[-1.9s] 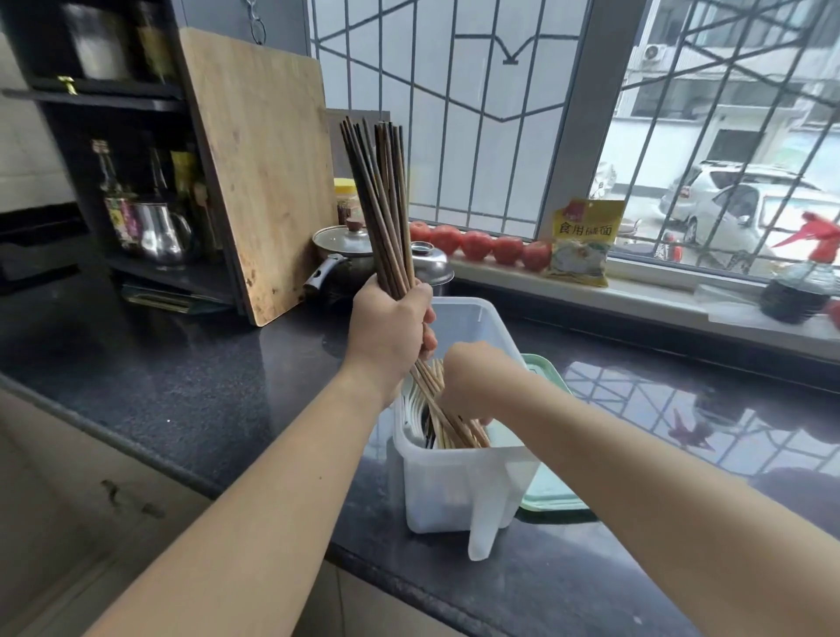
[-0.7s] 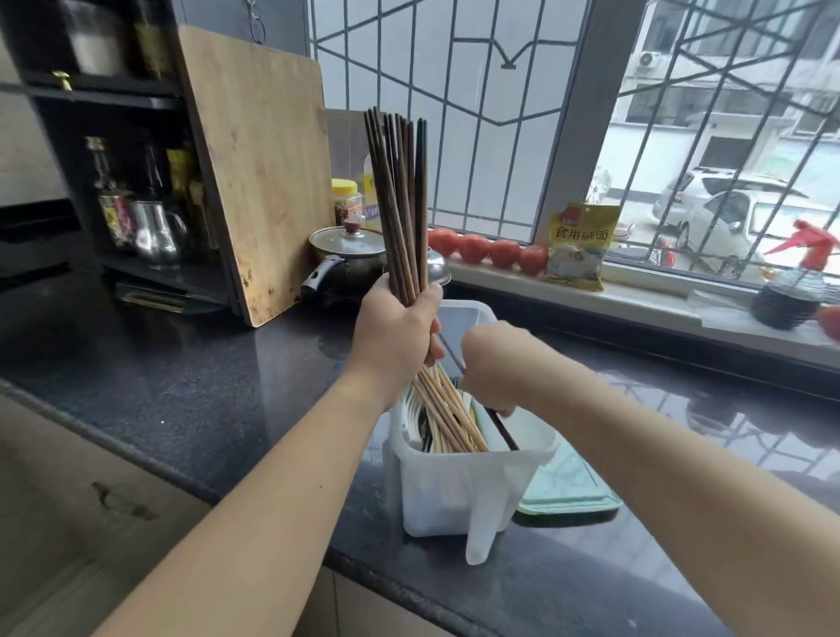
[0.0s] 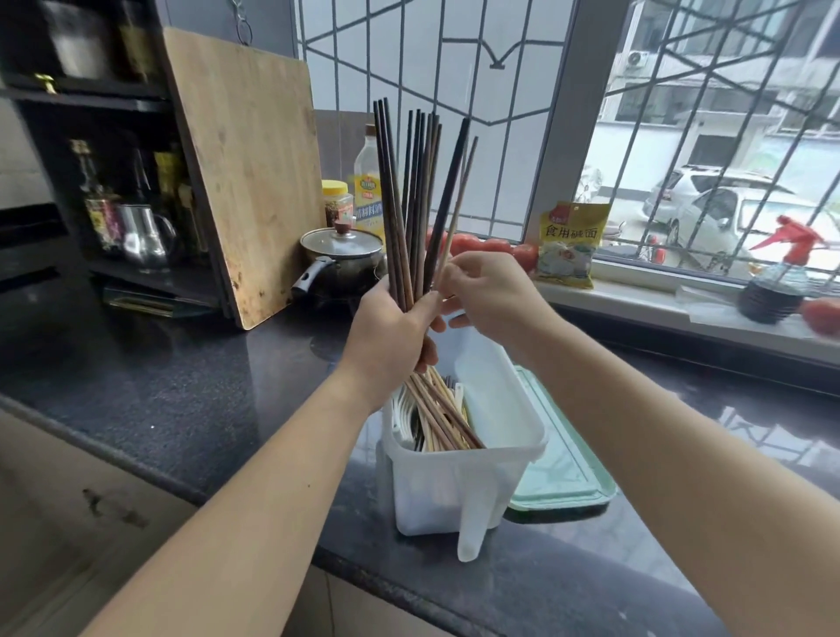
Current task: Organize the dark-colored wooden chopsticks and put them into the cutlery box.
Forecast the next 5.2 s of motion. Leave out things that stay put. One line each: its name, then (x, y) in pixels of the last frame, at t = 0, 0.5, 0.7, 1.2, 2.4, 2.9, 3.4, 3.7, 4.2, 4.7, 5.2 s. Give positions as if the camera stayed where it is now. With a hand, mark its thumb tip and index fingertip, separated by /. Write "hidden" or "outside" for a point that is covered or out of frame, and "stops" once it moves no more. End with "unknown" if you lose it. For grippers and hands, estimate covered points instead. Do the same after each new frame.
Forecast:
bundle of dark wooden chopsticks: (413, 250) (387, 253) (381, 258) (387, 259) (378, 259) (414, 253) (379, 253) (390, 251) (413, 253) (413, 253) (398, 249)
brown wooden chopstick: (449, 243) (513, 233) hidden hidden hidden hidden hidden hidden hidden hidden hidden
dark wooden chopstick: hidden hidden hidden hidden hidden (454, 241) (536, 248) hidden hidden hidden hidden
left hand: (434, 289)/(433, 298) (413, 287)/(410, 301) (407, 288)/(405, 298) (411, 287)/(412, 300) (401, 272)/(404, 298) (438, 287)/(437, 308) (407, 272)/(410, 306) (412, 271)/(417, 304) (433, 290)/(433, 317) (436, 290)/(437, 311) (421, 286)/(417, 305)
right hand: (446, 269)/(435, 289) (505, 225)/(504, 243) (447, 366)/(458, 373) (452, 322)/(441, 331) (453, 388)/(459, 393) (455, 282)/(438, 294) (529, 242)/(511, 263) (446, 368)/(460, 381) (468, 288)/(450, 301) (528, 264)/(505, 272) (453, 379)/(463, 387)

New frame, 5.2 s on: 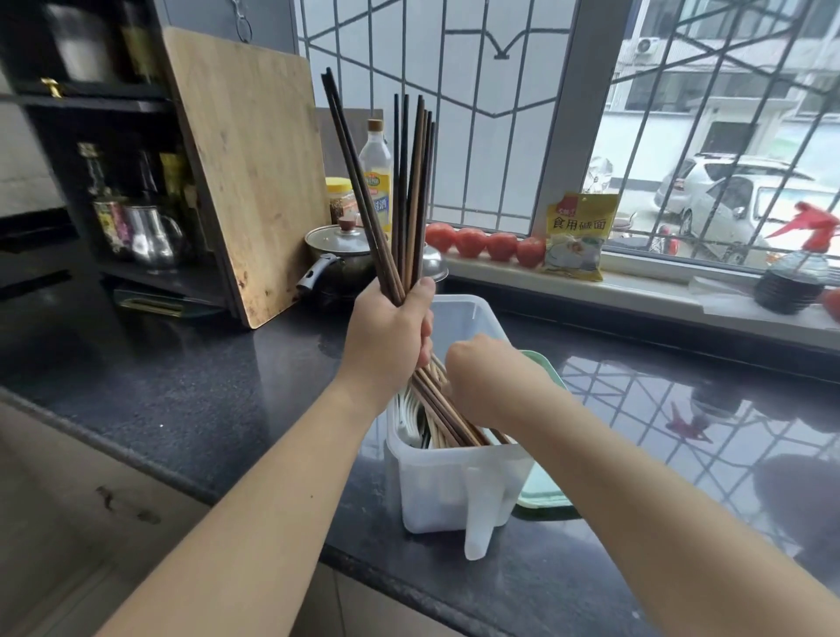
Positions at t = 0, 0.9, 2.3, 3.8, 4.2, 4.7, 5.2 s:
bundle of dark wooden chopsticks: (400, 243) (410, 243) (395, 248) (402, 244) (401, 248) (453, 252) (405, 246)
brown wooden chopstick: hidden hidden hidden hidden hidden (503, 254) (482, 325)
left hand: (424, 281)/(420, 300) (425, 280)/(428, 297) (416, 282)/(420, 295) (419, 274)/(424, 305) (414, 285)/(418, 290) (459, 300)/(468, 301) (418, 286)/(422, 301)
right hand: (459, 375)/(469, 383) (566, 252)/(553, 257) (556, 257)/(536, 271) (469, 336)/(484, 357) (443, 387)/(466, 394) (475, 290)/(461, 305) (475, 306)/(478, 324)

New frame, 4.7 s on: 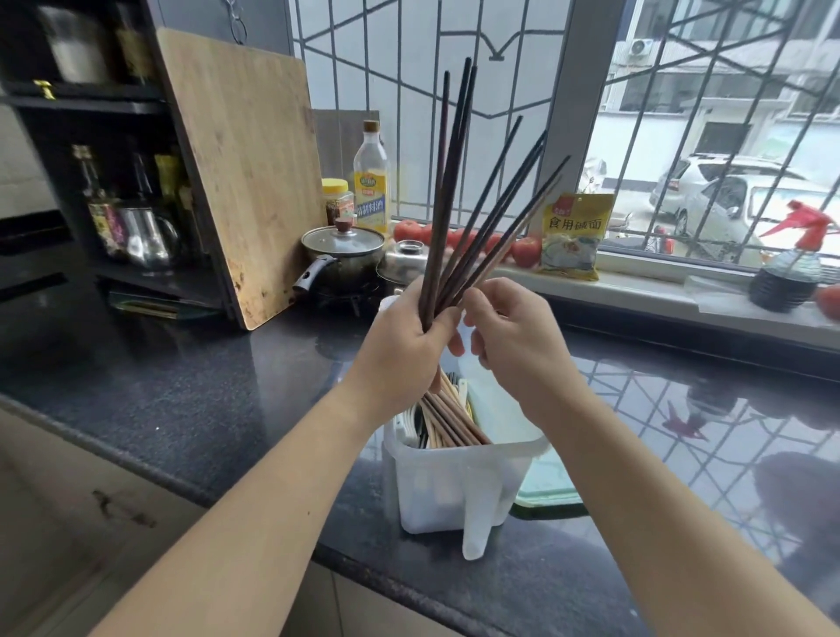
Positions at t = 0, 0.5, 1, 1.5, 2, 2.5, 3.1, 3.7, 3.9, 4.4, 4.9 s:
bundle of dark wooden chopsticks: (449, 252) (401, 247) (400, 249) (403, 248) (392, 250) (422, 256) (413, 255) (416, 256) (416, 254) (387, 251) (390, 247)
brown wooden chopstick: (499, 253) (478, 325) hidden hidden hidden hidden hidden hidden hidden hidden hidden
dark wooden chopstick: hidden hidden hidden hidden hidden (460, 252) (475, 385) hidden hidden hidden hidden
dark wooden chopstick: hidden hidden hidden hidden hidden hidden hidden (462, 246) (484, 254) (448, 371) hidden
dark wooden chopstick: hidden hidden hidden hidden hidden hidden hidden (452, 239) (469, 244) (432, 227) (455, 250)
left hand: (455, 300)/(464, 301) (414, 287)/(418, 301) (411, 287)/(416, 295) (417, 291)/(423, 299) (410, 291)/(411, 307) (435, 303)/(442, 316) (424, 294)/(439, 311) (429, 300)/(426, 311) (437, 299)/(436, 316) (413, 296)/(413, 309) (415, 301)/(426, 320)
right hand: (471, 290)/(457, 305) (471, 306)/(475, 324) (467, 298)/(452, 311) (589, 238)/(569, 244) (466, 383)/(467, 392) (460, 283)/(448, 280) (451, 349)/(470, 370) (471, 279)/(451, 281) (452, 295)/(442, 306) (463, 373)/(475, 387) (483, 315)/(462, 305)

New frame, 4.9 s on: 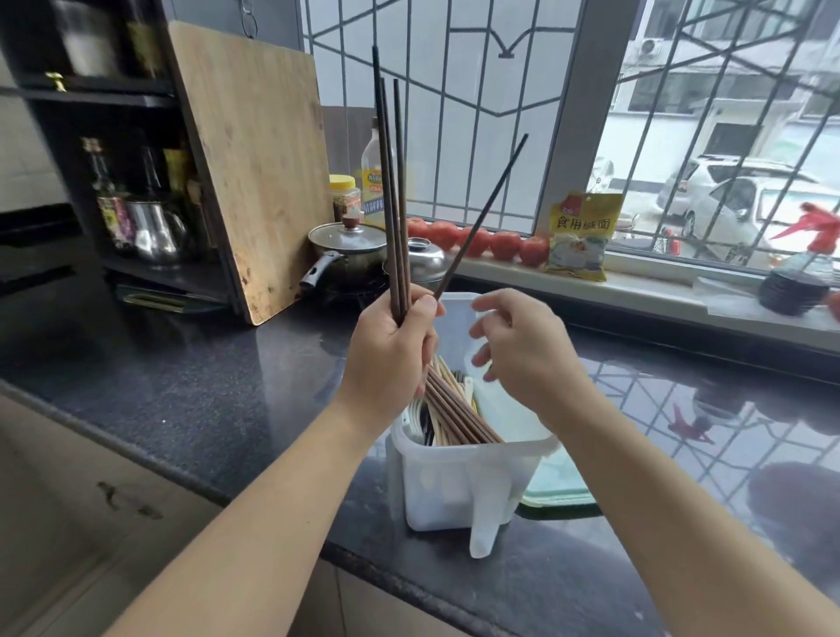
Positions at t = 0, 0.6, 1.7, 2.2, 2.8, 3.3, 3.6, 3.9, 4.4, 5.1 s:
bundle of dark wooden chopsticks: (399, 243) (422, 235) (445, 247) (421, 238) (445, 245) hidden hidden hidden hidden hidden
dark wooden chopstick: (465, 247) (585, 246) hidden hidden hidden hidden hidden hidden hidden hidden
brown wooden chopstick: hidden (438, 222) (486, 228) (477, 388) hidden hidden hidden hidden hidden hidden
dark wooden chopstick: hidden hidden (464, 225) (430, 225) (458, 227) (487, 386) hidden hidden hidden hidden
long black chopstick: hidden (420, 188) (449, 192) (422, 192) (454, 194) (416, 201) (416, 203) (432, 207) (485, 331) hidden
left hand: (423, 298)/(434, 317) (431, 284)/(436, 323) (444, 288)/(457, 313) (430, 287)/(433, 320) (448, 293)/(461, 316) (434, 286)/(445, 316) (432, 289)/(444, 316) (441, 298)/(450, 328) (423, 290)/(434, 333) (450, 307)/(447, 344)
right hand: (492, 313)/(470, 303) (570, 254)/(555, 263) (463, 273)/(449, 285) (469, 368)/(485, 380) (446, 265)/(433, 262) (458, 347)/(476, 364) (460, 366)/(483, 383) (450, 255)/(437, 249) (472, 323)/(493, 351) (492, 327)/(485, 343)

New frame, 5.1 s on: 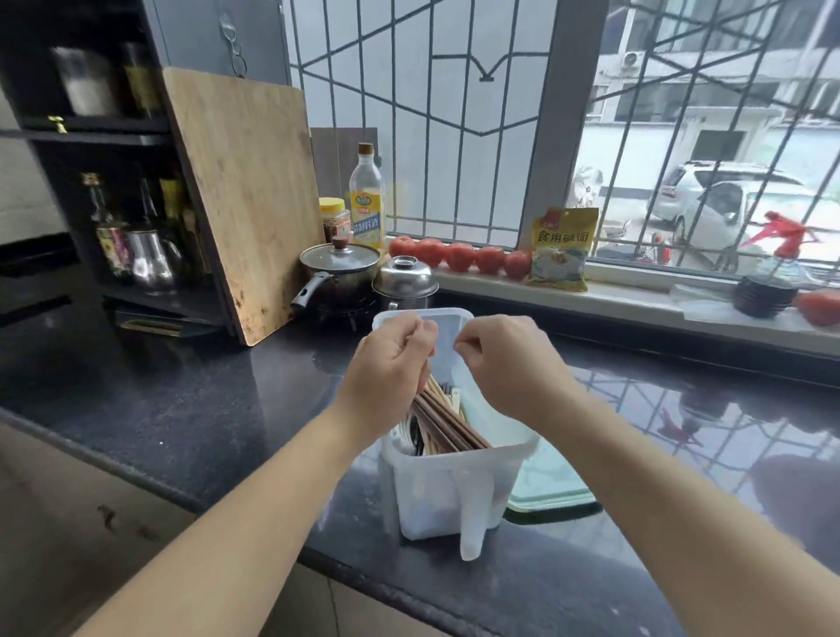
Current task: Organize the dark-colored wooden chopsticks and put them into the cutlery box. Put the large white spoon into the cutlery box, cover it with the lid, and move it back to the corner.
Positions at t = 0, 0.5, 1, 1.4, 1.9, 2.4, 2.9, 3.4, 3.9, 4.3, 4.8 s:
mint green box lid: (547, 473) (547, 473) (547, 473) (547, 473) (547, 473) (547, 473) (547, 473) (547, 473) (547, 473) (547, 473) (545, 442)
large white plastic spoon: hidden outside outside outside outside (699, 295) (321, 299) (407, 298) (425, 295) (414, 406) hidden
large white plastic spoon: hidden outside outside outside outside (653, 312) (535, 353) (452, 383) stops
left hand: (426, 325)/(424, 359) (837, 444)/(820, 480) outside outside (811, 463)/(833, 489) (633, 326)/(663, 349) (340, 332)/(358, 338) (396, 320)/(403, 336) (403, 308)/(411, 321) (360, 340)/(379, 301) (392, 372)/(391, 335)
right hand: (467, 341)/(462, 356) (836, 465)/outside outside outside outside (642, 318)/(630, 317) (451, 362)/(444, 358) (450, 258)/(443, 245) (457, 229)/(412, 287) (419, 400)/(425, 401) (575, 435)/(584, 438)

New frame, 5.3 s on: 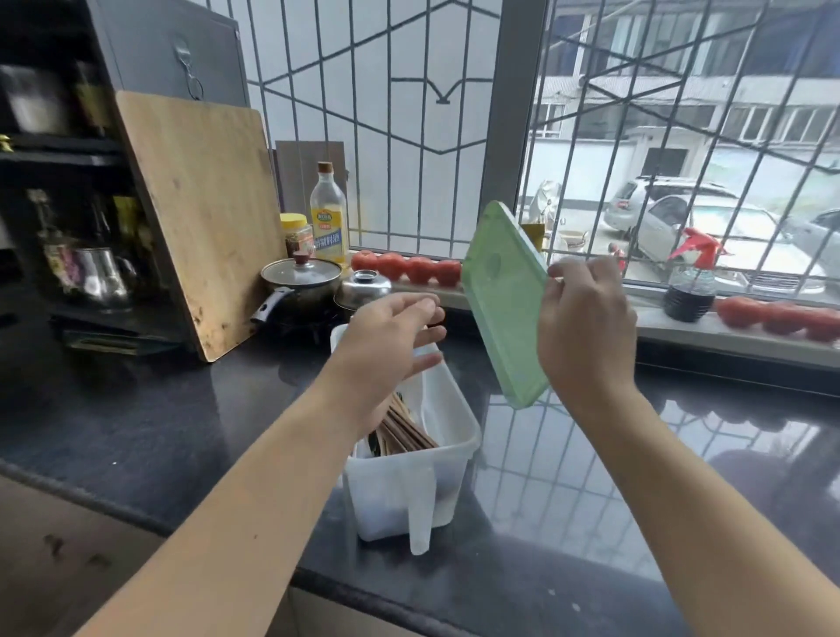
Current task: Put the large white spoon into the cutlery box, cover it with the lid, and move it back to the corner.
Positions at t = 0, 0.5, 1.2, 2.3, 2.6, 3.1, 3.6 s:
translucent plastic cutlery box: (413, 453) (413, 453) (403, 485) (785, 419) outside outside outside
mint green box lid: (507, 305) (405, 346) (398, 388) (814, 368) outside outside outside
left hand: (427, 299)/(442, 302) (356, 343)/(378, 328) (351, 392)/(369, 359) (736, 341)/(704, 320) outside outside outside
right hand: (562, 276)/(558, 276) (448, 322)/(437, 336) (444, 368)/(441, 385) (781, 410)/(800, 352) outside outside outside

